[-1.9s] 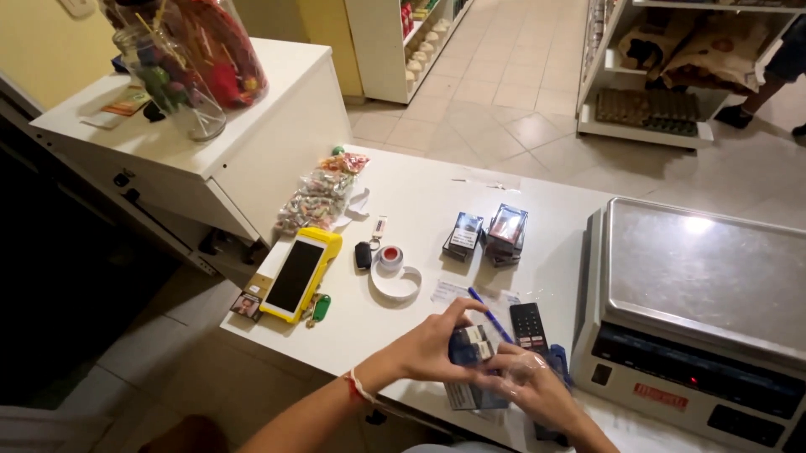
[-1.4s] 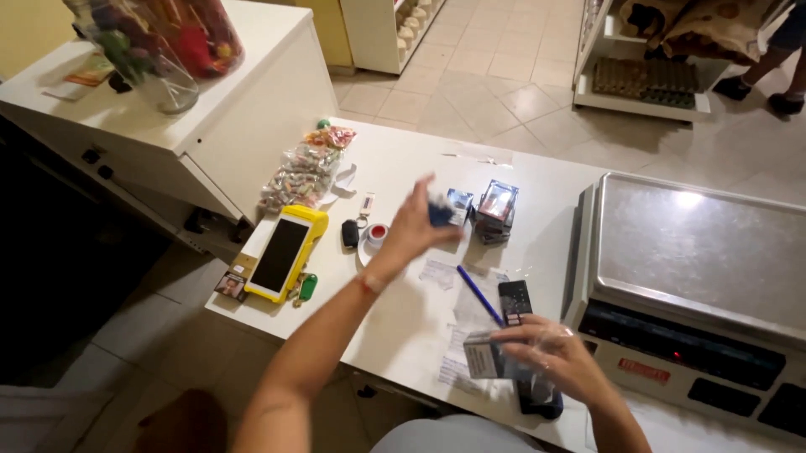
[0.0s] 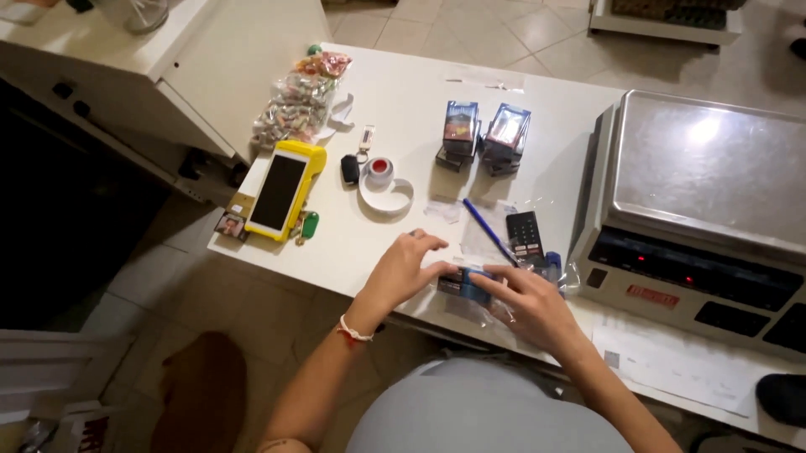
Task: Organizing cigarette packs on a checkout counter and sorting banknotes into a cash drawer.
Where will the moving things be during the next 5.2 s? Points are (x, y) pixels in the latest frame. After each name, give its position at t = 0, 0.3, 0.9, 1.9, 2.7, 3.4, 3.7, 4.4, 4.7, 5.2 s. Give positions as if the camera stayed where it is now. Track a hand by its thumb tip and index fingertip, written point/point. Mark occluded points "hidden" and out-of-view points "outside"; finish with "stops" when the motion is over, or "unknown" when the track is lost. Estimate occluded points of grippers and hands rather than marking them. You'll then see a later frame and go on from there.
pair of blue cigarette packs: (466, 282) (461, 278) (475, 261) (456, 248) (430, 245) (444, 238) stops
clear plastic wrapper: (523, 284) (501, 295) (491, 300) (495, 285) (596, 271) (612, 317) (492, 325) (288, 317) (346, 295) (533, 254)
clear bag of potato chips: hidden hidden hidden hidden hidden (335, 82) (335, 82) (335, 82) (335, 82) (391, 62)
left hand: (453, 269)/(447, 247) (432, 254)/(444, 254) (457, 274)/(457, 285) (473, 280)/(453, 232) (431, 248)/(432, 231) (446, 237)/(427, 221) (496, 390)/(505, 273) (279, 290)/(261, 267) (348, 296)/(354, 257) (407, 74)/(396, 59)
right hand: (488, 302)/(473, 277) (487, 304)/(473, 281) (477, 280)/(499, 257) (464, 316)/(498, 237) (616, 274)/(630, 281) (610, 318)/(621, 296) (480, 318)/(478, 312) (348, 319)/(333, 291) (380, 243)/(342, 231) (552, 235)/(554, 217)

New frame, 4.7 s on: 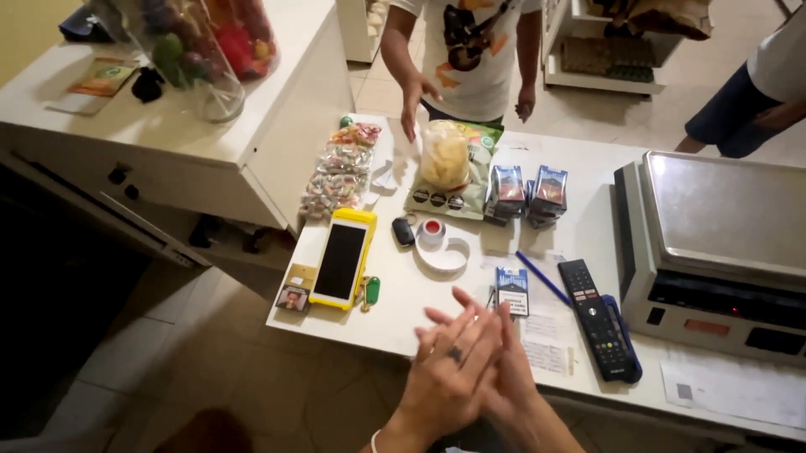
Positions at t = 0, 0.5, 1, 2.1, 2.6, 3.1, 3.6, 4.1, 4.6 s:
clear plastic wrapper: (485, 359) (622, 297) (606, 275) (637, 240) (445, 433) outside outside outside outside
clear bag of potato chips: (445, 157) (460, 134) (438, 132) (405, 146) stops
left hand: (494, 360)/(498, 321) (480, 143)/(454, 129) (421, 116)/(419, 99) (627, 266)/(629, 224) (508, 272)/(520, 271) outside outside outside outside
right hand: (504, 304)/(452, 294) (636, 278)/(634, 261) (623, 245)/(608, 251) (652, 223)/(656, 208) (496, 274)/(468, 256) outside outside outside outside

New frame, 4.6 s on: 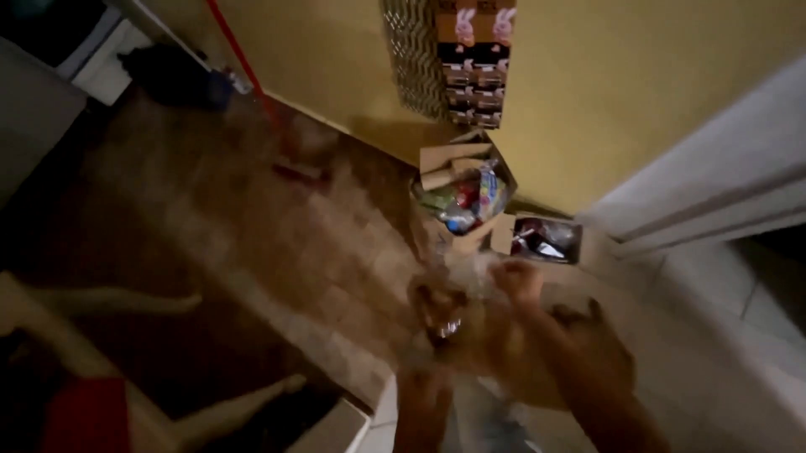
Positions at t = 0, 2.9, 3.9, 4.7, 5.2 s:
left hand: (451, 379)/(452, 380) outside unknown
right hand: (492, 266)/(496, 273) outside unknown

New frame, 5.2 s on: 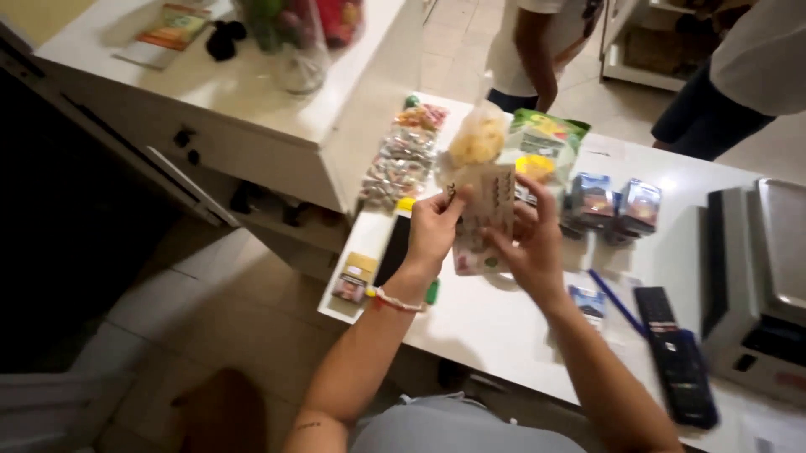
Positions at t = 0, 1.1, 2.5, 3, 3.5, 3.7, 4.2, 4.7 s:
pinkish 2000-peso banknotes: (484, 219) (238, 271) (164, 237) (157, 230) (163, 236) stops
white cash drawer: (189, 141) (226, 181) (113, 208) stops
blue banknote: hidden (236, 184) (149, 238) (141, 179) (166, 189) (195, 220) (367, 345) (125, 248)
pink 100-peso banknote: hidden (18, 188) (18, 188) (18, 188) (18, 188) (80, 204) (91, 198) hidden
left hand: (466, 191)/(463, 216) (192, 280)/(219, 272) (126, 180)/(135, 190) (105, 149)/(98, 143) (95, 138)/(100, 143) (121, 193)/(135, 169) (104, 151)/(114, 158) (64, 179)/(54, 156)
right hand: (478, 234)/(519, 173) (244, 288)/(282, 253) (144, 244)/(169, 195) (133, 223)/(147, 191) (126, 178)/(129, 163) (176, 198)/(183, 199) (383, 352)/(393, 336) (108, 243)/(112, 225)

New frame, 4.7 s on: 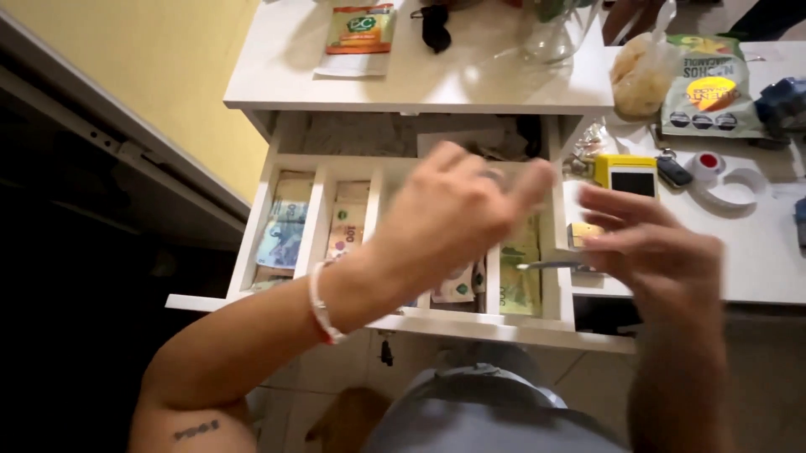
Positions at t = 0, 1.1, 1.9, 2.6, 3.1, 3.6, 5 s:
pinkish 2000-peso banknotes: (456, 282) (456, 282) (451, 255) (458, 253) (451, 237) (597, 216) (647, 222)
blue banknote: (560, 266) (685, 232) stops
left hand: (523, 204)/(525, 180) (453, 200)/(450, 188) (447, 177)/(440, 174) (447, 174)/(444, 165) (441, 172)/(438, 162) (444, 227)/(452, 225) (431, 256)/(465, 262)
right hand: (594, 260)/(593, 240) (734, 201)/(800, 181) (468, 247)/(472, 241) (448, 221)/(452, 196) (465, 205)/(448, 178) (644, 171)/(614, 191) (698, 207)/(736, 141)

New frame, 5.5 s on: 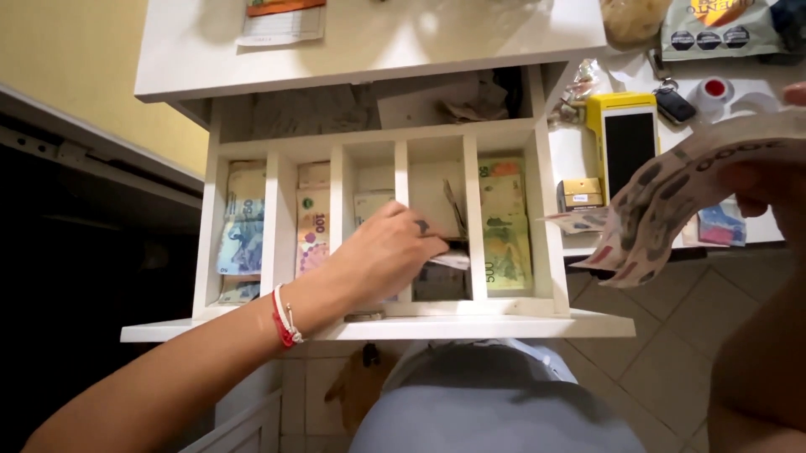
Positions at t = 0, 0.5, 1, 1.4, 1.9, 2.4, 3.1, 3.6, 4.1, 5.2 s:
pinkish 2000-peso banknotes: (667, 191) (533, 273) (411, 243) (438, 239) (416, 247) (417, 256) hidden hidden hidden hidden
green 500-peso banknote: (453, 226) (427, 105) (373, 102) (390, 96) (375, 95) (413, 149) (441, 237) (437, 248) stops
bunch of green 500-peso banknotes: (505, 224) (505, 224) (505, 224) (505, 224) (505, 224) (505, 224) (507, 230) (521, 179) (521, 159) (713, 208)
left hand: (422, 250)/(435, 257) (412, 120)/(413, 109) (317, 92)/(340, 93) (331, 70)/(340, 71) (331, 91)/(339, 83) (380, 136)/(397, 132) (429, 211)/(436, 203) (528, 195)/(544, 154) (543, 198)/(516, 111) (757, 280)/(774, 212)
right hand: (747, 154)/(776, 98) (564, 213)/(555, 153) (435, 215)/(399, 163) (440, 191)/(447, 166) (432, 214)/(432, 196) (493, 142)/(488, 125) (505, 185)/(502, 173) (570, 123)/(562, 105) (553, 155)/(572, 160) (715, 183)/(723, 173)

